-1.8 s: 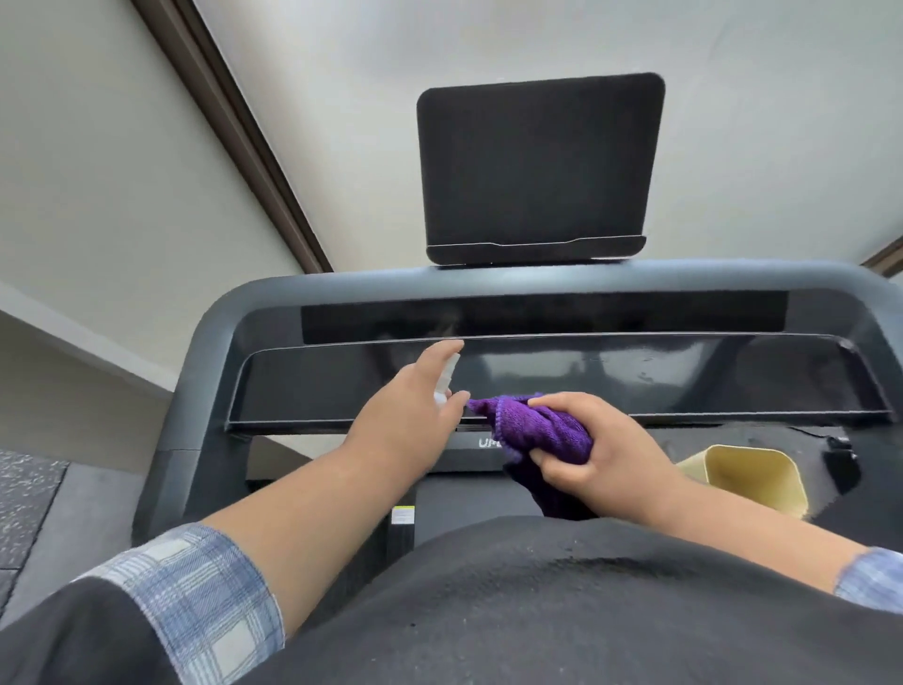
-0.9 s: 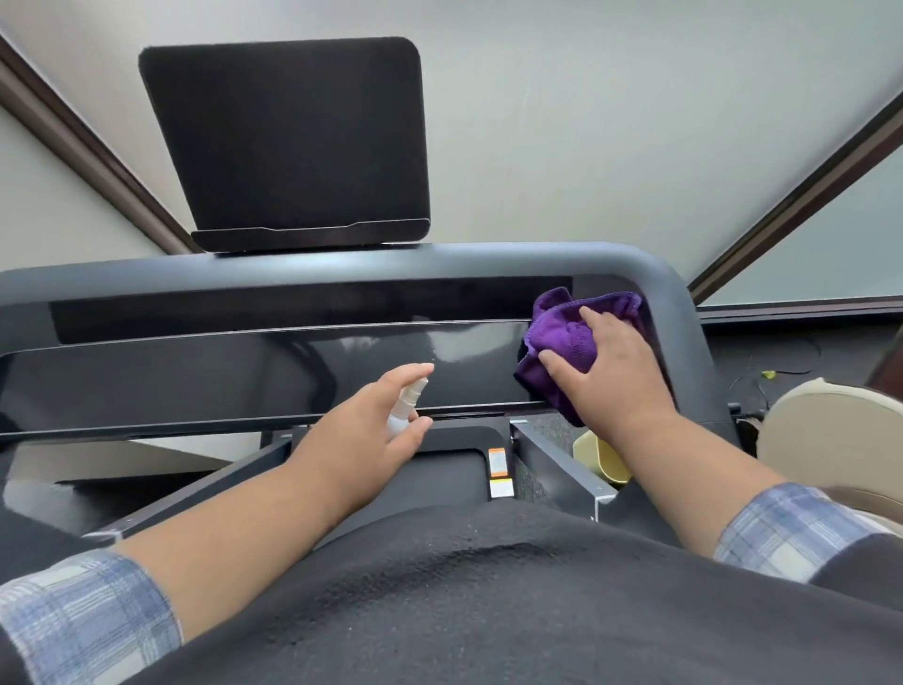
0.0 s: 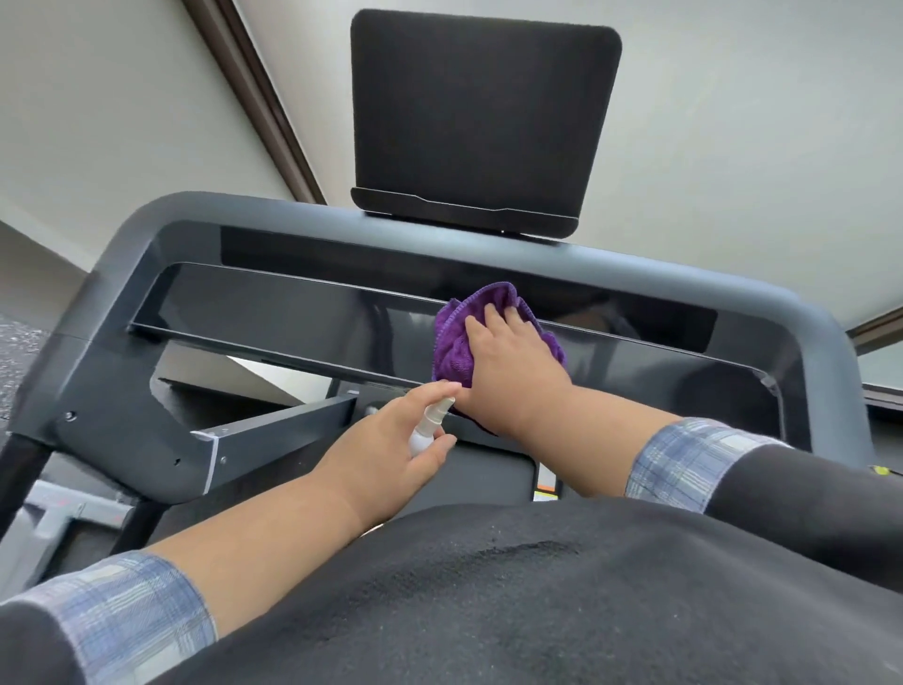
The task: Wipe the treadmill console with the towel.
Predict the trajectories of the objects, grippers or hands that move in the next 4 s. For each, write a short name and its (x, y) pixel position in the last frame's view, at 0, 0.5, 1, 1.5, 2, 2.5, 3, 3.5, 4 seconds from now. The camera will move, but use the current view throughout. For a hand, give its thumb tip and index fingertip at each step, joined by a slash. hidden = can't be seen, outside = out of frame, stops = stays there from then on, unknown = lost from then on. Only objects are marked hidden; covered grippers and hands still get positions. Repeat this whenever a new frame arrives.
purple towel: (487, 339) (370, 320) (195, 292) (242, 301) (176, 286) (174, 293) (193, 295) (335, 313) (534, 364)
small white spray bottle: (427, 427) (283, 399) (81, 400) (114, 382) (63, 399) (64, 387) (99, 376) (256, 390) (420, 424)
left hand: (448, 438)/(461, 388) (305, 405)/(307, 355) (114, 403)/(95, 350) (141, 389)/(128, 335) (94, 405)/(83, 350) (97, 393)/(84, 338) (127, 386)/(127, 330) (276, 409)/(293, 358) (439, 447)/(466, 401)
right hand: (437, 382)/(473, 320) (316, 356)/(367, 301) (149, 338)/(192, 273) (213, 342)/(256, 290) (129, 339)/(167, 271) (137, 326)/(170, 269) (168, 332)/(195, 273) (306, 340)/(342, 300) (510, 376)/(540, 346)

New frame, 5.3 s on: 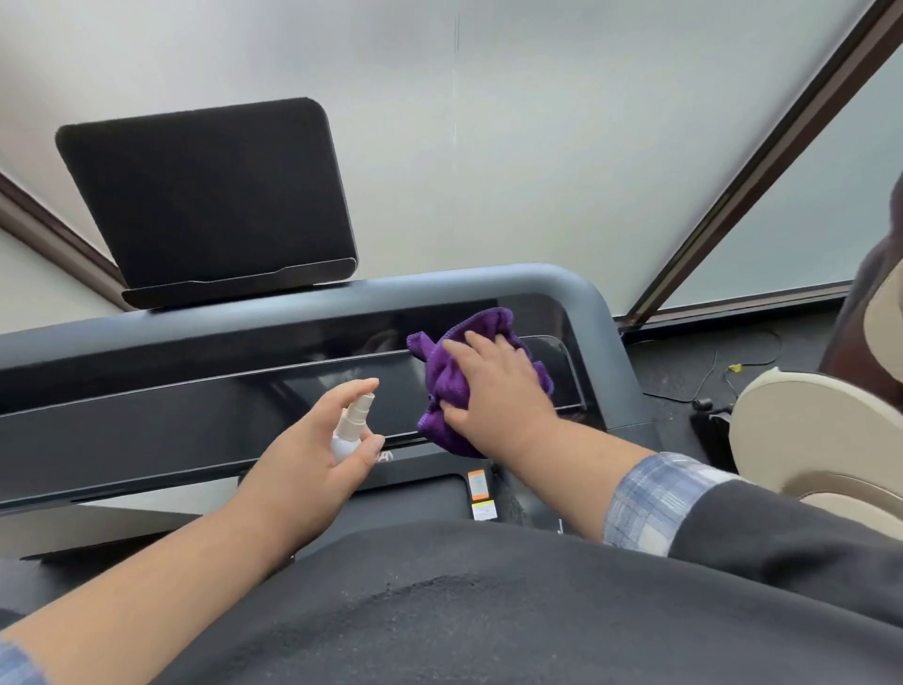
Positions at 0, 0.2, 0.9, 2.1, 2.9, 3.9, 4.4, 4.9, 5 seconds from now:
purple towel: (468, 374) (419, 376) (160, 417) outside outside outside outside (23, 391) outside
small white spray bottle: (348, 431) (302, 441) outside outside outside outside outside outside outside
left hand: (377, 442)/(379, 388) (332, 450)/(329, 398) (28, 546)/outside outside outside outside outside outside outside
right hand: (439, 406)/(447, 342) (363, 435)/(385, 356) (107, 473)/(130, 401) outside outside outside outside outside outside

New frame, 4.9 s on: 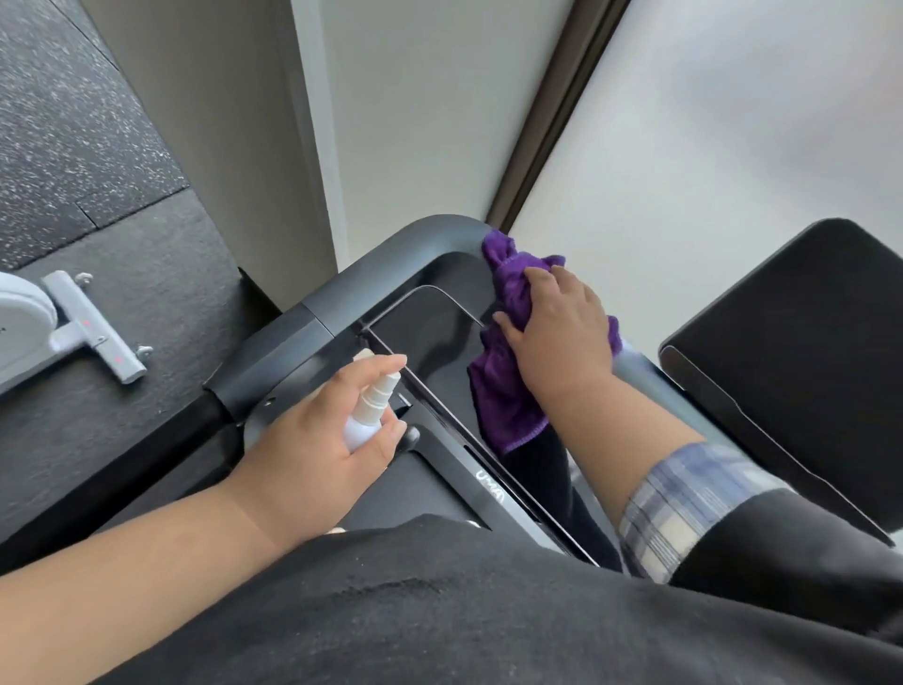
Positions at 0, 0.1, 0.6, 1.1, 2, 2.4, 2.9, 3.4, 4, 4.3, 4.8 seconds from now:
purple towel: (522, 332) (493, 302) (479, 315) (479, 307) (261, 366) (438, 272) (453, 352) stops
small white spray bottle: (368, 414) (366, 419) (334, 418) (315, 429) (265, 448) (261, 438) (251, 334) (358, 280) (423, 241) (404, 252) (371, 271)
left hand: (396, 426)/(407, 370) (396, 435)/(406, 378) (363, 431)/(367, 368) (347, 442)/(348, 379) (300, 455)/(297, 389) (299, 445)/(290, 385) (262, 345)/(263, 290) (362, 306)/(371, 257) (420, 262)/(433, 217) (483, 255)/(507, 224) (380, 256)/(402, 186)
right hand: (500, 312)/(530, 276) (461, 290)/(487, 249) (446, 345)/(482, 257) (460, 310)/(483, 247) (272, 396)/(245, 349) (444, 278)/(439, 231) (444, 373)/(454, 322) (418, 401)/(461, 314) (421, 406)/(462, 325) (425, 401)/(465, 328) (428, 400)/(464, 332)

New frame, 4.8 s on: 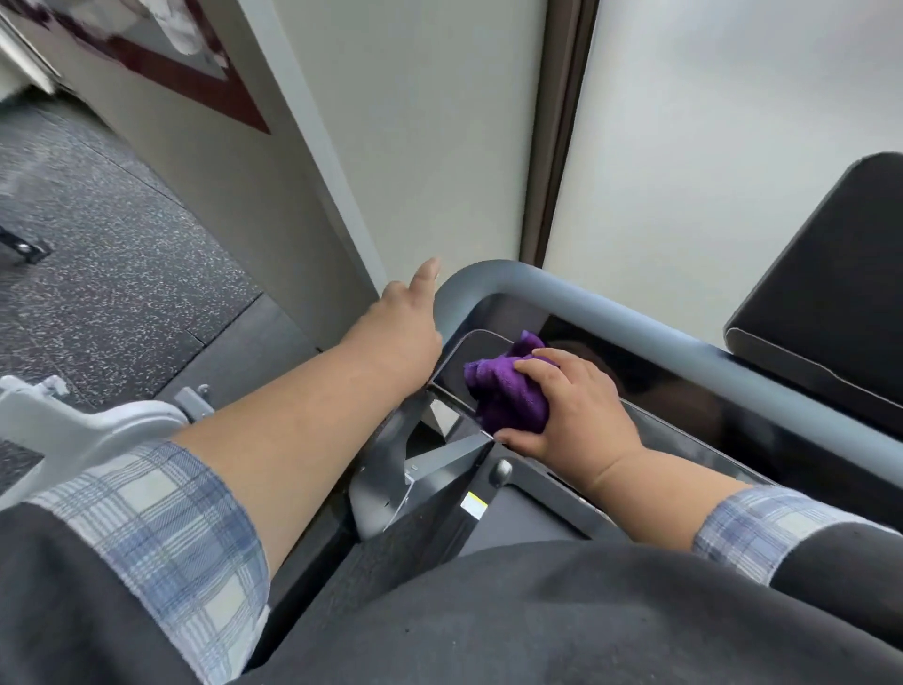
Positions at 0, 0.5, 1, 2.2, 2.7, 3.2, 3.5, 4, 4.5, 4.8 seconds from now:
purple towel: (511, 388) (507, 391) (510, 389) (418, 338) (387, 369) (445, 305) (513, 295) (526, 301) (476, 344) (462, 356)
small white spray bottle: (419, 335) (395, 360) (365, 386) (289, 514) (317, 485) (369, 418) (411, 430) (424, 422) (439, 435) (440, 453)
left hand: (424, 319)/(428, 255) (380, 391)/(398, 332) (349, 418)/(366, 363) (320, 518)/(278, 461) (348, 493)/(318, 431) (390, 433)/(372, 369) (433, 445)/(420, 381) (446, 437)/(431, 373) (464, 449)/(449, 384) (470, 473)/(459, 399)
right hand: (498, 438)/(516, 366) (493, 439)/(515, 364) (493, 437)/(516, 361) (401, 343)/(416, 313) (380, 387)/(383, 348) (438, 345)/(447, 303) (523, 316)/(527, 275) (517, 324)/(532, 288) (461, 396)/(472, 370) (451, 408)/(458, 366)

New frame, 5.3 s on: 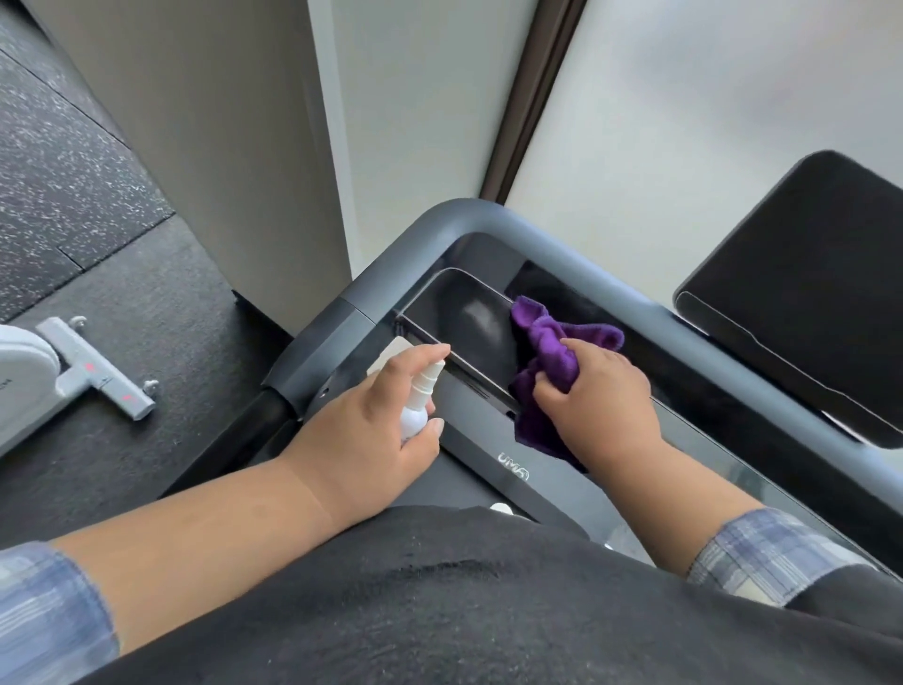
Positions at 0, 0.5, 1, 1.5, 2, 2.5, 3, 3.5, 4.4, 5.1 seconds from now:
purple towel: (553, 360) (458, 307) (495, 274) (465, 251) (328, 335) (541, 324) (735, 472) outside (767, 445) (579, 293)
small white spray bottle: (418, 404) (371, 440) (370, 418) (310, 445) (325, 427) (431, 396) (677, 451) (837, 559) (720, 467) (579, 352)
left hand: (437, 427)/(443, 349) (396, 457)/(397, 383) (394, 437)/(391, 366) (343, 462)/(333, 383) (353, 447)/(347, 360) (455, 425)/(484, 351) (662, 475)/(770, 434) (809, 576)/outside (712, 492)/(787, 436) (581, 384)/(640, 318)
right hand: (542, 379)/(551, 371) (418, 325)/(445, 310) (488, 263)/(486, 231) (443, 256)/(446, 209) (287, 400)/(260, 361) (536, 324)/(551, 275) (736, 453)/(776, 418) outside (711, 438)/(772, 397) (545, 313)/(564, 260)

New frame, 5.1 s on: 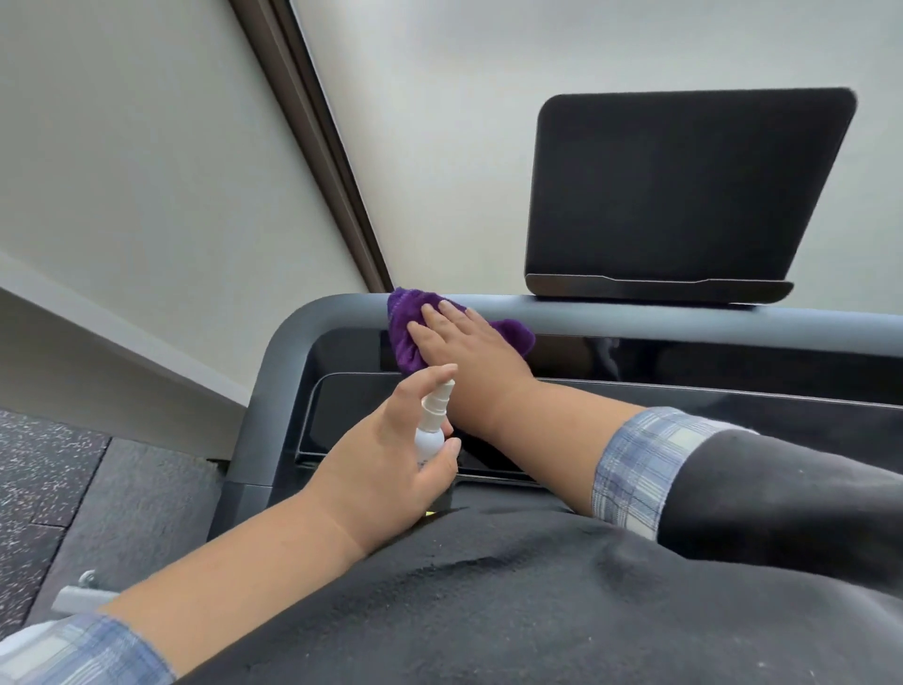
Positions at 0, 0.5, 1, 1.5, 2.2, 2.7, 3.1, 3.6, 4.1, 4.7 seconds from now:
purple towel: (440, 333) (669, 357) outside (761, 430) (730, 421) (780, 443) outside (809, 362) (672, 352) (415, 332)
small white spray bottle: (432, 427) (668, 430) (840, 452) (661, 355) (633, 321) (777, 319) (781, 392) (751, 427) (599, 416) (397, 422)
left hand: (458, 446)/(460, 367) (675, 462)/(735, 392) (832, 478)/outside (668, 359)/(680, 298) (629, 344)/(636, 295) (767, 335)/(789, 293) (787, 405)/(813, 342) (758, 440)/(790, 381) (622, 429)/(634, 367) (424, 434)/(432, 371)
right hand: (420, 372)/(410, 313) (645, 388)/(671, 317) outside (765, 476)/(730, 408) (725, 467)/(705, 411) (736, 493)/(713, 398) (891, 388)/outside (766, 386)/(788, 319) (628, 373)/(660, 310) (392, 360)/(384, 308)

